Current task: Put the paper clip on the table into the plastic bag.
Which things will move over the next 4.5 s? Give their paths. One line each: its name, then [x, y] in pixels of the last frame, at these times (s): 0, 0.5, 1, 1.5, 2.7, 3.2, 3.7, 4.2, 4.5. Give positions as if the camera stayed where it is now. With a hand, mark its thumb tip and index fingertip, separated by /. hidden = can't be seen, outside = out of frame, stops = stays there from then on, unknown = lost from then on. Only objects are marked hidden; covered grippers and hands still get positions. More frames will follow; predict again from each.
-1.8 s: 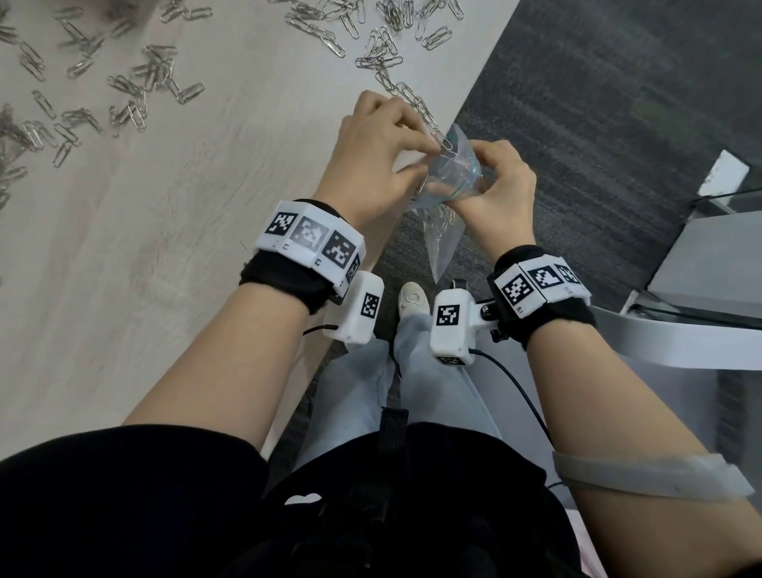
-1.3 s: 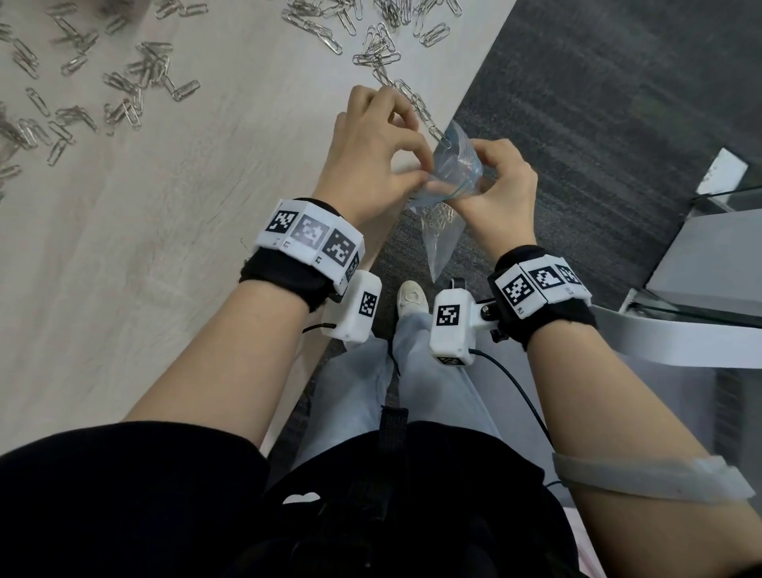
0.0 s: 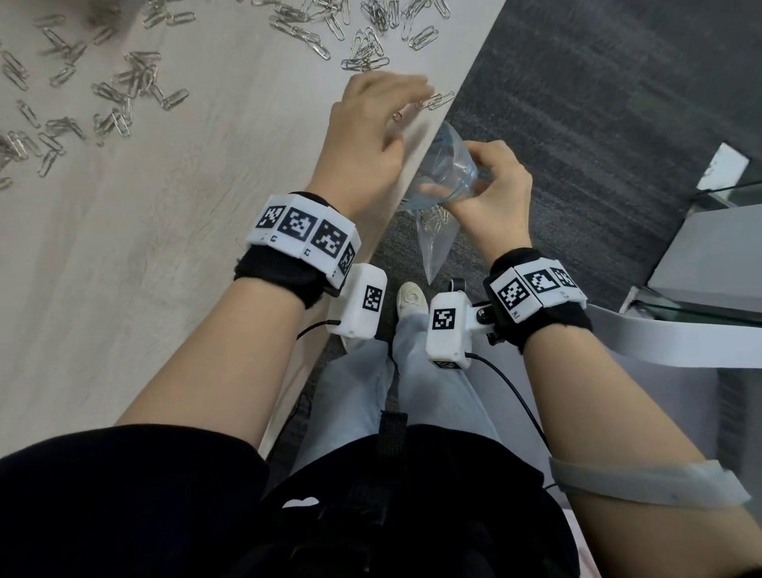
clear plastic zip bag: [438, 197] [438, 194] [437, 199] [448, 182] [454, 170] [453, 167] [457, 160] [458, 154] [461, 152]
bunch of silver paper clips: [355, 24] [355, 24] [355, 24] [355, 24] outside [368, 20] [397, 20] [376, 35] [346, 34]
left hand: [391, 130]/[429, 88] [388, 144]/[427, 109] [372, 153]/[414, 119] [414, 137]/[340, 6] outside [370, 43]/outside [429, 18]/outside outside [456, 32]/[448, 2]
right hand: [421, 179]/[444, 154] [418, 174]/[443, 149] [423, 173]/[446, 150] [435, 161]/[452, 134] [437, 143]/[455, 123] [443, 138]/[457, 122] [445, 135]/[459, 114] [443, 129]/[461, 104] [444, 121]/[459, 105]

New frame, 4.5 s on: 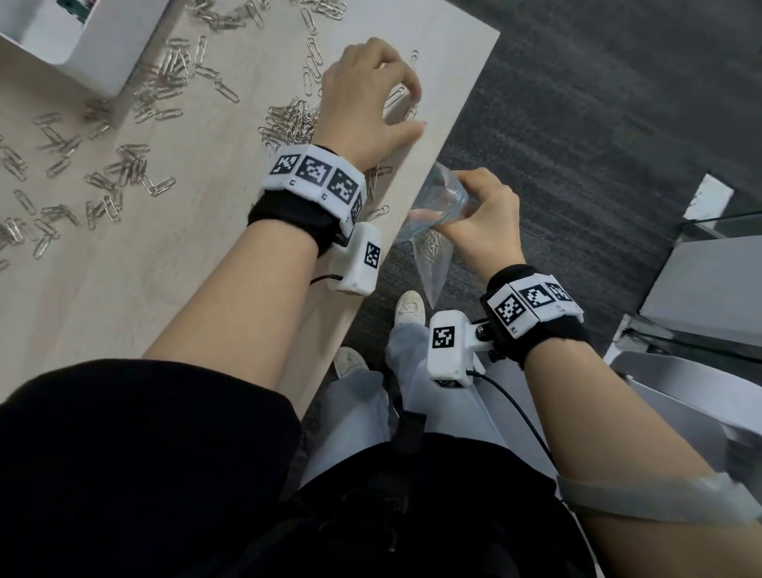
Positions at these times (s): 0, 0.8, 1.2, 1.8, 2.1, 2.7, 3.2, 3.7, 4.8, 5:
clear plastic zip bag: [433, 228] [436, 225] [434, 228] [427, 245] [427, 250] [424, 250] [424, 247] [423, 250] stops
bunch of silver paper clips: [321, 126] [333, 126] [341, 146] [366, 161] [362, 165] [385, 175] [388, 191] [366, 198] [390, 206] [386, 209]
left hand: [424, 123]/[416, 95] [415, 123]/[407, 69] [367, 113]/[348, 100] [398, 201]/[365, 112] [389, 217]/[338, 116] [410, 206]/[395, 128] [409, 204]/[413, 193] [382, 245]/[366, 159] [393, 231]/[390, 158] [368, 260]/[361, 163]
right hand: [415, 202]/[430, 184] [415, 201]/[433, 183] [414, 204]/[433, 185] [410, 227]/[430, 204] [407, 233]/[430, 209] [403, 229]/[428, 206] [402, 227]/[427, 204] [401, 229]/[427, 207] stops

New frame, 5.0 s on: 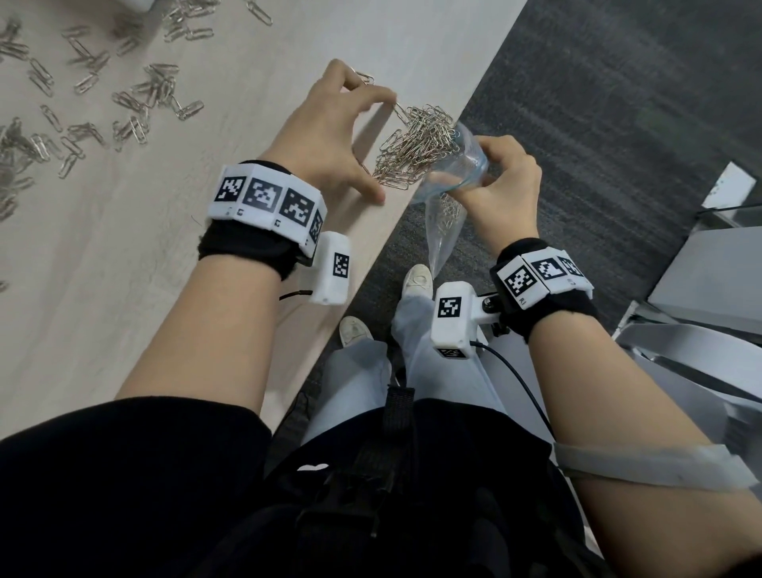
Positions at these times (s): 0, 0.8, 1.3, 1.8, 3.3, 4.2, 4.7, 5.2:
bunch of silver paper clips: [417, 145] [429, 138] [430, 142] [425, 146] [443, 147] hidden hidden hidden
left hand: [396, 197]/[394, 97] [422, 198]/[447, 94] [434, 168]/[451, 125] [386, 105]/[421, 71] [428, 163]/[451, 131] [410, 143]/[436, 124] [403, 159]/[404, 144] [429, 129]/[441, 126]

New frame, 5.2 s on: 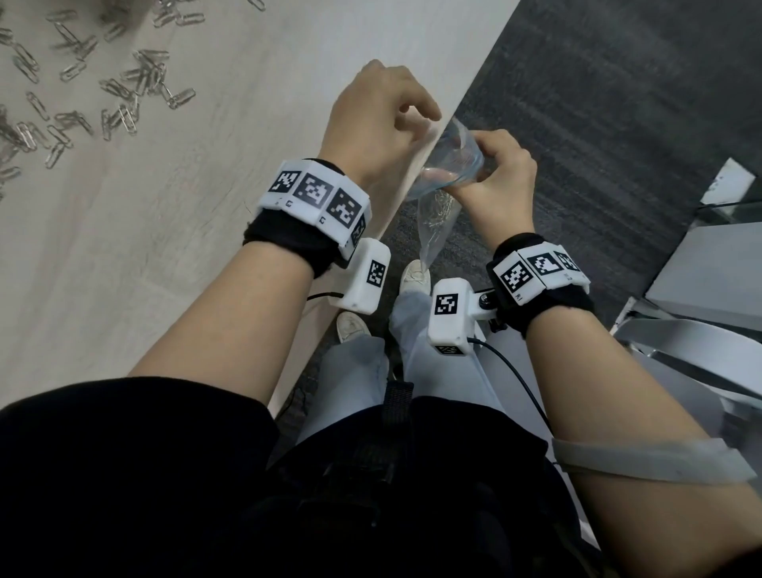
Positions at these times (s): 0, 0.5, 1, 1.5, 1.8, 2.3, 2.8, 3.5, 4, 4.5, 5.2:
clear plastic zip bag: [443, 187] [450, 179] [476, 136] [473, 126] [469, 124] [470, 122] [470, 119] [468, 125] [458, 150] [448, 162] [446, 159]
bunch of silver paper clips: hidden hidden outside outside outside outside outside [373, 7] [373, 44] [373, 44] [379, 47]
left hand: [426, 119]/[439, 116] [402, 82]/[421, 77] outside outside outside outside outside [406, 12]/outside outside [305, 27]/outside [361, 21]/outside
right hand: [426, 158]/[447, 146] [436, 147]/[456, 135] [459, 102]/[481, 87] [461, 92]/[482, 70] [456, 88]/[477, 73] [454, 86]/[481, 67] [453, 83]/[480, 67] [456, 92]/[480, 70] [446, 121]/[472, 102] [432, 131]/[458, 114] [431, 128]/[458, 107]

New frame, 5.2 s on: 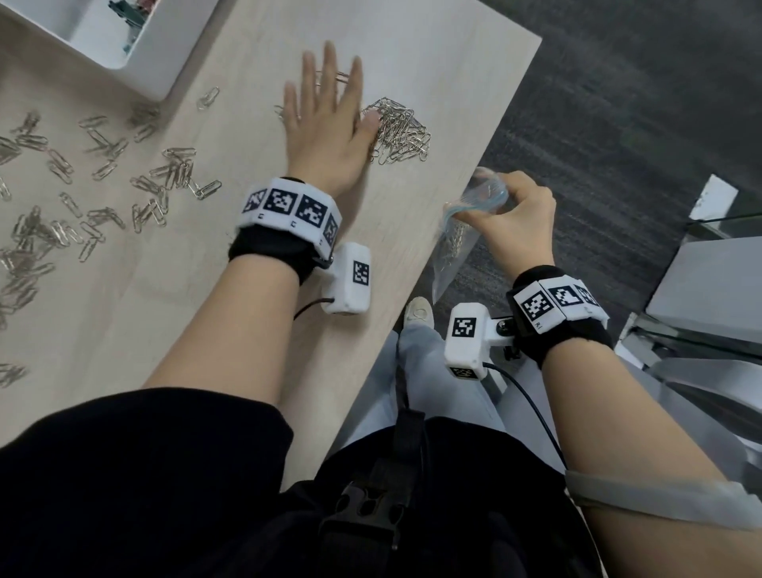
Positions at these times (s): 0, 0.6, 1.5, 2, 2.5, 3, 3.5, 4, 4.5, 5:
clear plastic zip bag: [461, 229] [468, 232] [463, 237] [463, 239] [463, 238] [460, 237] [458, 243] stops
bunch of silver paper clips: [391, 129] [415, 141] [427, 191] [424, 189] [441, 193] [447, 189] [446, 194] [446, 204] [437, 213] hidden
left hand: [375, 110]/[354, 57] [427, 158]/[432, 105] [445, 189]/[446, 164] [434, 223]/[430, 153] [448, 215]/[463, 180] [434, 204]/[451, 152] [444, 232]/[449, 167] [438, 218]/[465, 193] [435, 233]/[437, 190] [429, 199]/[454, 173]
right hand: [445, 203]/[468, 180] [457, 206]/[469, 189] [451, 211]/[466, 197] [445, 215]/[465, 199] [446, 213]/[463, 195] [443, 212]/[461, 198] [441, 224]/[459, 200] [439, 225]/[459, 196] stops

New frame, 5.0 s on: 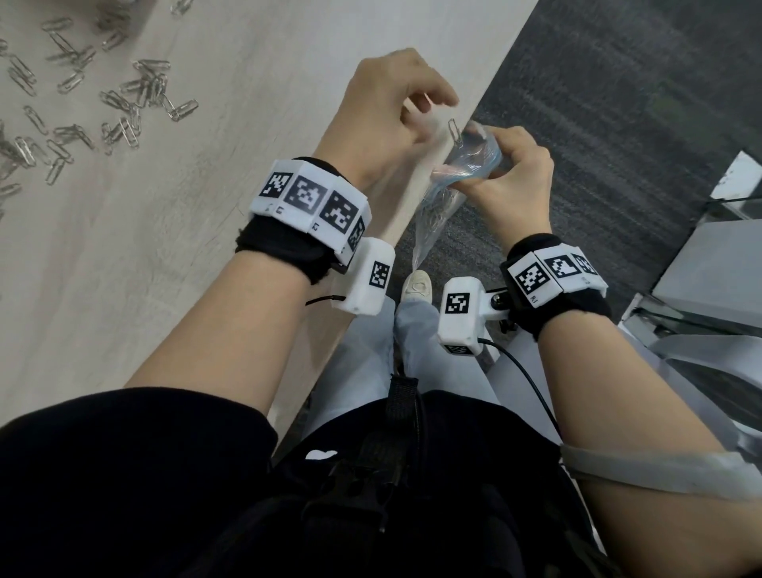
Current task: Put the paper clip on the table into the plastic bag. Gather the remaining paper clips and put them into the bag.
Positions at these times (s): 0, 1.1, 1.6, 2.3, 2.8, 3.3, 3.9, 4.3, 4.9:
clear plastic zip bag: [450, 187] [451, 194] [452, 195] [460, 206] [514, 264] [501, 242] [326, 99] [209, 73] [209, 73]
left hand: [425, 132]/[455, 102] [394, 150]/[386, 134] [404, 153]/[430, 139] [420, 226]/[453, 183] [491, 238]/[488, 237] [464, 127]/[506, 190] [204, 30]/outside [131, 116]/outside outside
right hand: [431, 167]/[458, 134] [440, 174]/[459, 146] [443, 180]/[459, 150] [458, 194]/[475, 165] [523, 227]/[544, 222] [595, 120]/[565, 110] [280, 35]/outside outside [80, 127]/[109, 60]

